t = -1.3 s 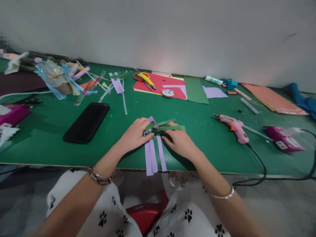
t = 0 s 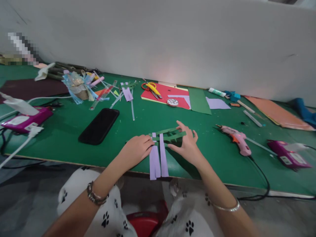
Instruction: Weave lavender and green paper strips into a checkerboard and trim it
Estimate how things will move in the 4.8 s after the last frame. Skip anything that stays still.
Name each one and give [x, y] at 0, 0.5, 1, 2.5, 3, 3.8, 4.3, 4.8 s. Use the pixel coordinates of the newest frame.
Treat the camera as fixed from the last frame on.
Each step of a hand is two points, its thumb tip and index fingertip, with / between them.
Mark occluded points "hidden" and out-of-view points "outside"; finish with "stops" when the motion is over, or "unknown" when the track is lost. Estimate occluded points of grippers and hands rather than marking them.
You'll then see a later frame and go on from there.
long lavender paper strip: [163, 155] [163, 156] [166, 153] [166, 155] [166, 159] stops
left hand: [152, 147]/[153, 146] [151, 146]/[153, 146] [150, 149]/[152, 147] [149, 138]/[150, 136] [149, 138]/[149, 136] [149, 138]/[150, 138] [148, 138]/[151, 133] [148, 138]/[152, 132]
right hand: [169, 143]/[171, 125] [170, 145]/[158, 143] [166, 140]/[161, 141] [167, 133]/[161, 129] [160, 136]/[160, 136] [162, 134]/[161, 139] stops

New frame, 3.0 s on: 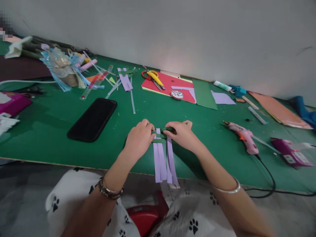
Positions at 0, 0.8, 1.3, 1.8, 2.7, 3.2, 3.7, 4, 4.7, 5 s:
left hand: [152, 134]/[152, 132] [153, 134]/[154, 135] [152, 135]/[155, 129] [151, 135]/[156, 128] [152, 138]/[157, 128] [164, 156]/[164, 139] [160, 156]/[163, 139] [160, 156]/[161, 137] [160, 150]/[160, 130] [164, 135]/[166, 122]
right hand: [164, 132]/[165, 133] [168, 131]/[166, 136] [169, 130]/[168, 135] [170, 129]/[168, 134] [171, 129]/[170, 135] [171, 130]/[171, 134] [181, 131]/[179, 130] [179, 129]/[179, 131] [179, 124]/[179, 130] [178, 122]/[179, 128]

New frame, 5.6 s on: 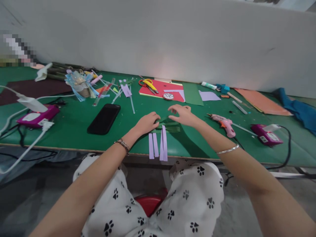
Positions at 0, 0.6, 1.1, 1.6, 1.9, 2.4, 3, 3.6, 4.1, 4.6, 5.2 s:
long lavender paper strip: [163, 143] [163, 143] [163, 143] [163, 145] [166, 133] [168, 121] [174, 129] [168, 146] [167, 150] [182, 123] [187, 127]
left hand: [157, 123]/[159, 123] [150, 123]/[152, 121] [139, 120]/[144, 114] [154, 134]/[154, 129] [157, 132]/[156, 126] [154, 126]/[156, 126] [147, 125]/[152, 121] [146, 123]/[148, 124] [139, 124]/[141, 122] [158, 121]/[161, 122] [164, 124]/[164, 126]
right hand: [170, 116]/[168, 114] [151, 133]/[151, 124] [150, 132]/[150, 125] [171, 132]/[158, 132] [165, 127]/[161, 132] [172, 119]/[167, 120] [173, 121]/[168, 121] [155, 133]/[153, 139] [155, 134]/[153, 139] [183, 116]/[177, 118] [184, 121]/[178, 121]

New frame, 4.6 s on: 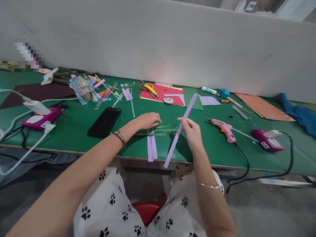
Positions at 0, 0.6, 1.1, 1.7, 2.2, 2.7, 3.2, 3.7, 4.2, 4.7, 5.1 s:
long lavender paper strip: [181, 128] [184, 132] [181, 129] [169, 122] [164, 125] [167, 130] [163, 137] [165, 138] stops
right hand: [182, 120]/[177, 122] [183, 126]/[178, 125] [184, 121]/[179, 121] [168, 114]/[165, 117] [163, 120]/[160, 125] [163, 120]/[160, 121] [168, 133]/[166, 127] [165, 131]/[164, 128] [165, 133]/[166, 131] [163, 135]/[163, 133] [166, 132]/[166, 131]

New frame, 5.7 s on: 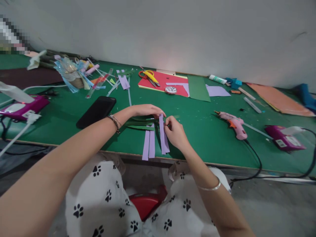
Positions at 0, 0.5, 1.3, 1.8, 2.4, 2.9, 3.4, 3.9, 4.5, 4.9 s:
left hand: [162, 114]/[165, 118] [161, 119]/[165, 119] [152, 122]/[154, 120] [151, 123]/[153, 122] [149, 120]/[148, 121] [149, 120]/[149, 120] [148, 117]/[153, 117] [148, 119]/[154, 118] [153, 122]/[159, 122] [153, 122]/[160, 122]

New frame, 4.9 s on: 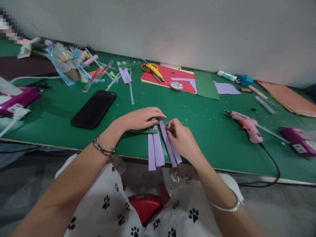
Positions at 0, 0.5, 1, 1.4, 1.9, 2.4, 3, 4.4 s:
left hand: [158, 121]/[166, 121] [158, 120]/[163, 116] [158, 123]/[161, 119] [160, 122]/[160, 122] [144, 127]/[144, 120] [130, 128]/[126, 125] [129, 121]/[132, 112] [137, 121]/[131, 126]
right hand: [169, 132]/[168, 130] [167, 130]/[166, 128] [164, 130]/[162, 129] [167, 128]/[166, 129] [168, 134]/[167, 134] [166, 132]/[164, 128] [171, 128]/[168, 126] [170, 128]/[168, 128]

